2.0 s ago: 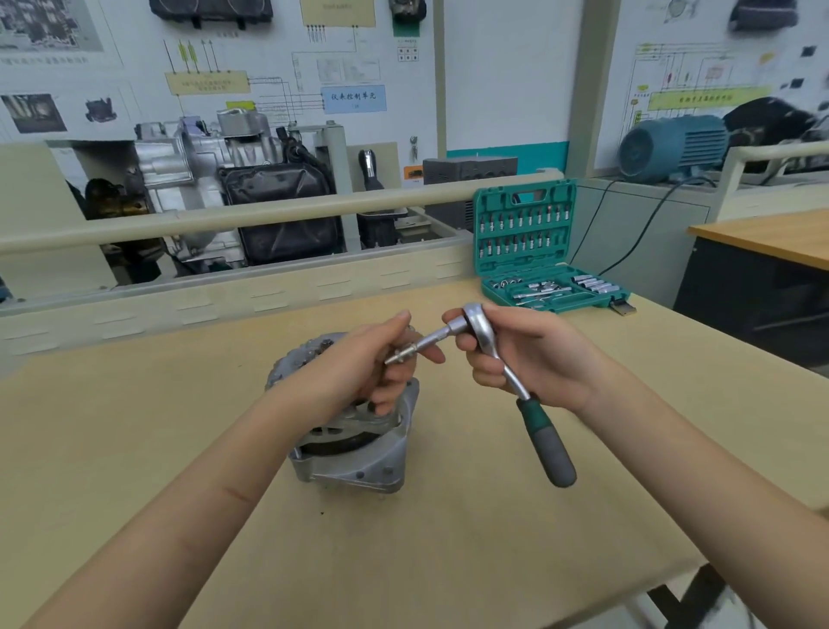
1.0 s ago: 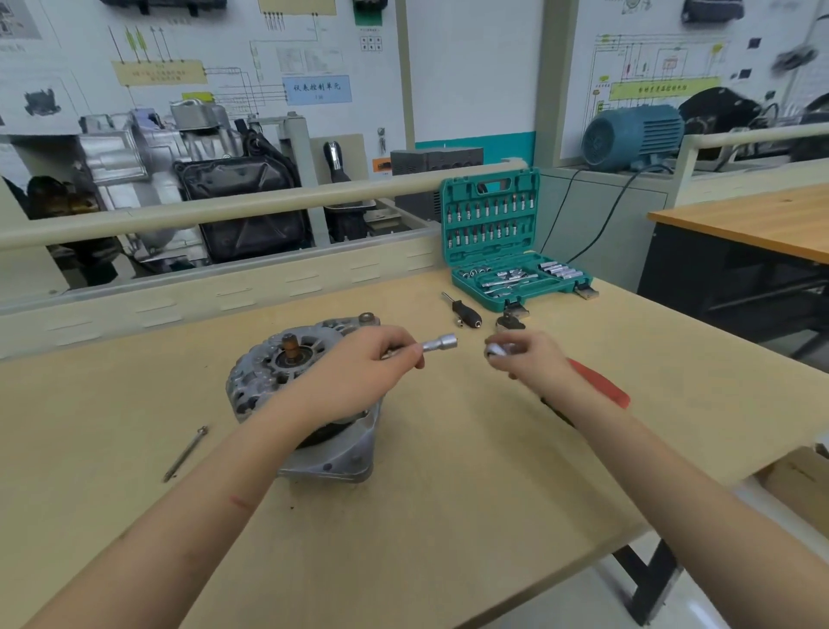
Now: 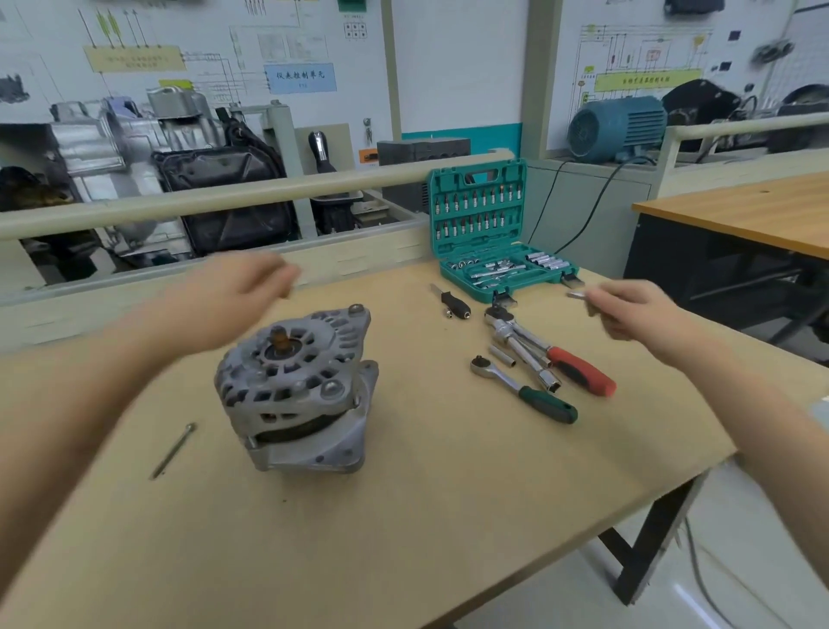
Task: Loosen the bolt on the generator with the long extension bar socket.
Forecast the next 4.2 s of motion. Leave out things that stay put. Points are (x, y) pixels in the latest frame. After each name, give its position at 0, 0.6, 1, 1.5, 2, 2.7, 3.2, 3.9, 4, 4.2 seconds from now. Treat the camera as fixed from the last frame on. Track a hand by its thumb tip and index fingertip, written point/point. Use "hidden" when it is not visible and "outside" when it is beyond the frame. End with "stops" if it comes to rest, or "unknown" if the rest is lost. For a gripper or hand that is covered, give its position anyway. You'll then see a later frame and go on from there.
long chrome extension bar: (589, 297) hidden hidden hidden (447, 300) (394, 286) (346, 291) (256, 337) (257, 338) (249, 329)
small chrome socket: hidden (405, 316) (415, 334) (413, 343) (396, 303) (337, 317) (326, 347) (266, 392) stops
long steel bolt: hidden hidden hidden hidden hidden hidden (327, 385) (275, 429) stops
left hand: (317, 265)/(300, 294) (419, 320)/(425, 304) (429, 340)/(432, 332) (430, 348)/(432, 339) (402, 310)/(416, 300) (351, 314)/(353, 302) (323, 415)/(340, 350) (273, 401)/(290, 359) (282, 386)/(300, 369) (282, 384)/(291, 386)
right hand: (572, 285)/(575, 314) (494, 346)/(490, 321) (540, 340)/(538, 340) (541, 326)/(545, 333) (483, 293)/(478, 305) (394, 272)/(399, 291) (339, 277)/(342, 286) (237, 319)/(238, 328) (233, 319)/(234, 328) (212, 312)/(237, 309)

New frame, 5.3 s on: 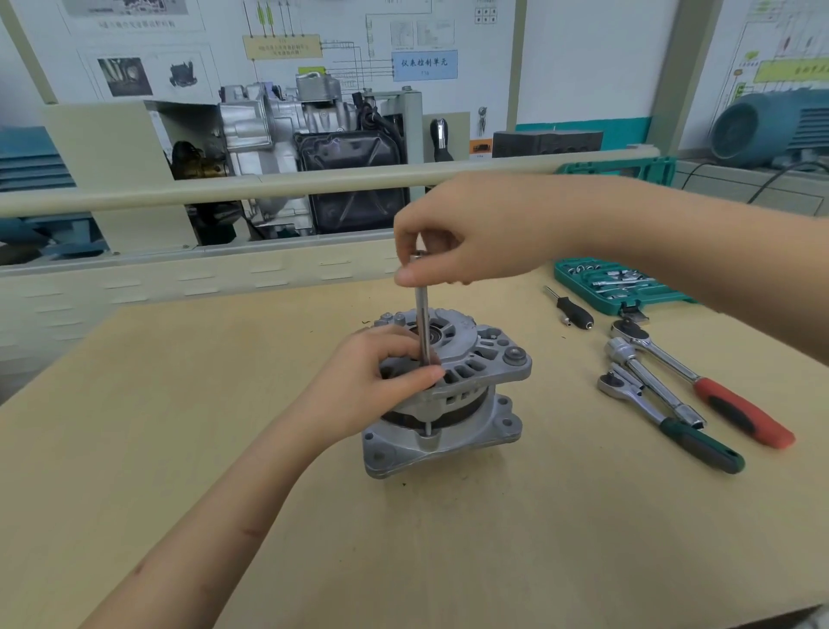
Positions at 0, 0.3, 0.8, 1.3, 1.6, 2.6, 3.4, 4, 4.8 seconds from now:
left hand: (445, 370)/(453, 369) (446, 363)/(457, 353) (444, 363)/(452, 364) stops
right hand: (384, 273)/(410, 275) (398, 265)/(396, 280) (406, 273)/(396, 275) (389, 272)/(412, 269) (408, 262)/(411, 273) (390, 267)/(410, 265) (387, 264)/(421, 268) (403, 263)/(397, 272) (403, 259)/(401, 263)

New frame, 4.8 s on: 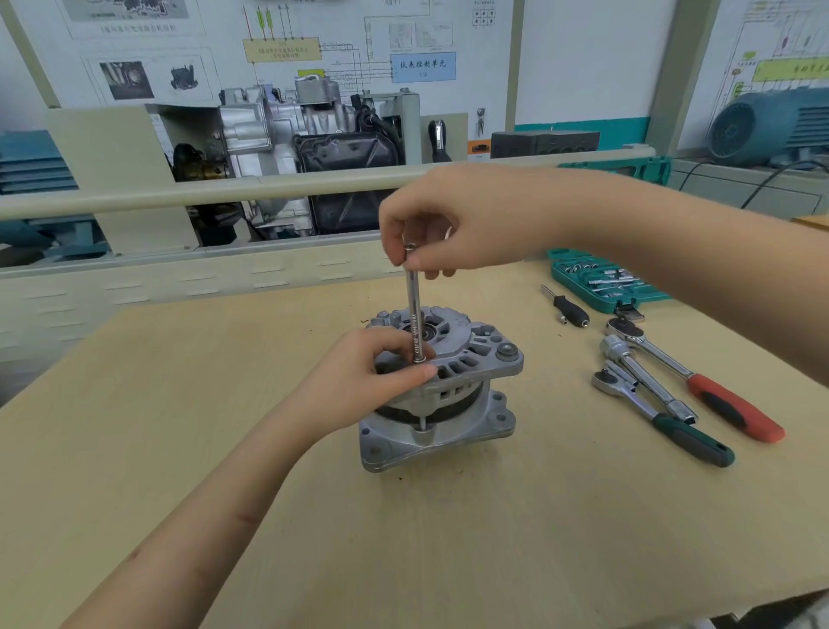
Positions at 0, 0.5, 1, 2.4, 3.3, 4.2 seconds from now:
right hand: (395, 257)/(393, 261) (371, 271)/(382, 259) (381, 254)/(408, 254) (379, 258)/(391, 265) (400, 250)/(392, 265) (380, 262)/(408, 258)

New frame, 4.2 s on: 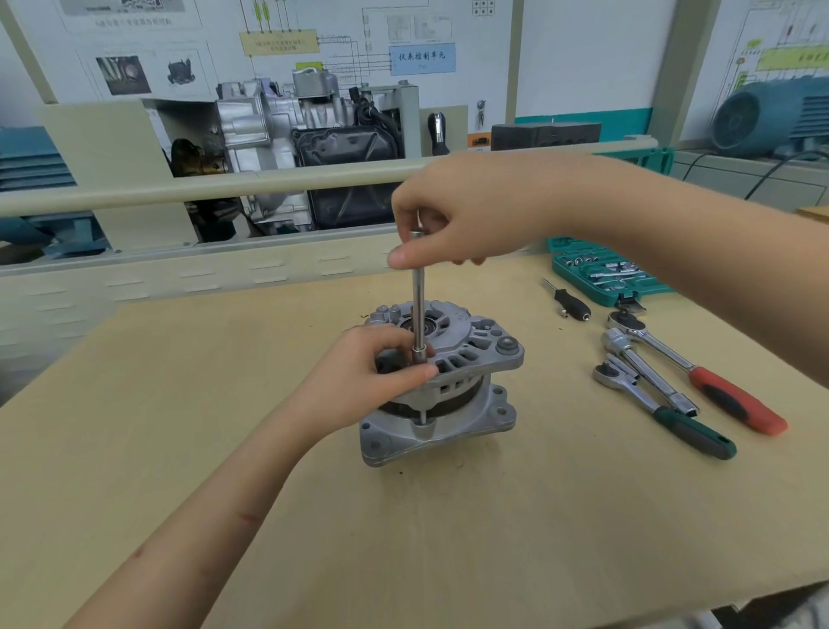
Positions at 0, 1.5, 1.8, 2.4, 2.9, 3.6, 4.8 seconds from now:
left hand: (436, 363)/(436, 358) (437, 363)/(439, 359) (438, 363)/(441, 357) (438, 363)/(441, 356) (437, 366)/(442, 353) (438, 363)/(441, 353) (423, 351)/(443, 348)
right hand: (378, 255)/(407, 251) (384, 238)/(402, 243) (372, 243)/(403, 241) (386, 256)/(385, 252) (391, 239)/(380, 241) (388, 245)/(372, 248) (373, 248)/(394, 241)

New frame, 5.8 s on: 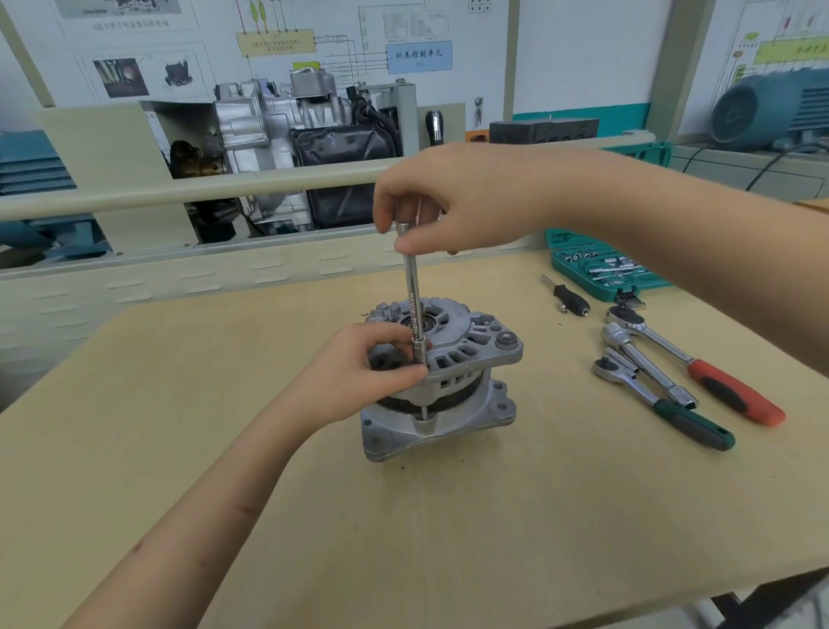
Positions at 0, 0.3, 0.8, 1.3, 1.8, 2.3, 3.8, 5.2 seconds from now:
long chrome extension bar: (412, 279) (410, 279) (411, 280) (406, 254) (425, 164) (469, 186) (469, 259) (454, 286)
small chrome socket: (420, 350) (419, 350) (420, 350) (416, 327) (397, 251) (425, 252) (459, 334) (457, 341)
silver generator (alternator): (434, 376) (434, 376) (434, 376) (434, 376) (434, 376) (434, 376) (411, 376) (412, 376)
long steel bolt: (424, 399) (425, 400) (425, 400) (422, 368) (377, 315) (291, 405) hidden (318, 393)
left hand: (428, 365)/(439, 350) (430, 366)/(441, 350) (429, 365)/(440, 351) (435, 339)/(432, 336) (401, 276)/(396, 250) (314, 365)/(304, 352) (346, 323)/(366, 332) (467, 343)/(473, 328)
right hand: (385, 241)/(384, 235) (392, 236)/(390, 238) (374, 243)/(394, 242) (397, 205)/(375, 215) (432, 100)/(422, 104) (483, 131)/(479, 137) (457, 211)/(452, 214) (429, 257)/(441, 262)

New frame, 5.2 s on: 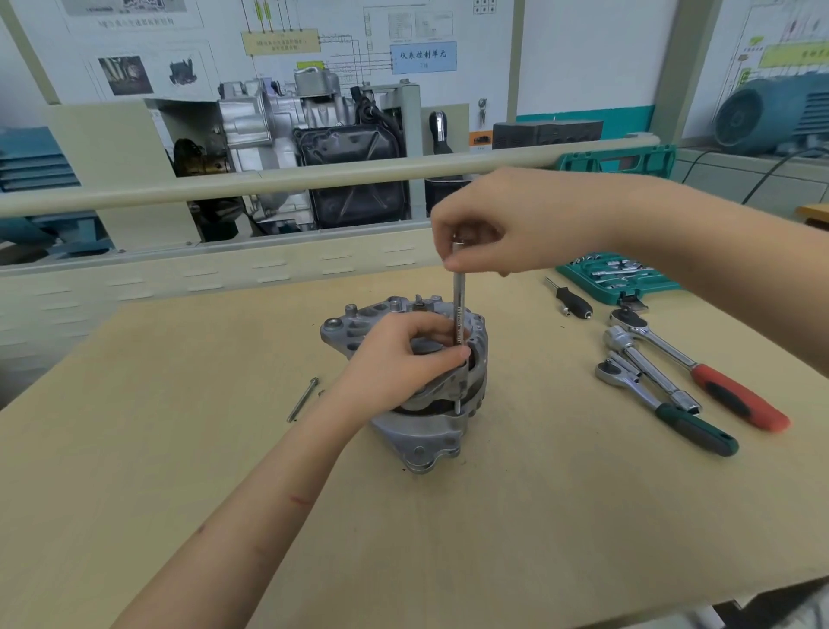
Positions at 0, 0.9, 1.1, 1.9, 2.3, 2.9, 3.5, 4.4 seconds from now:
right hand: (434, 259)/(445, 264) (415, 253)/(439, 258) (435, 256)/(418, 258) (415, 254)/(442, 254) (422, 254)/(456, 252) (423, 250)/(421, 236) (432, 251)/(423, 251) (420, 255)/(447, 254)

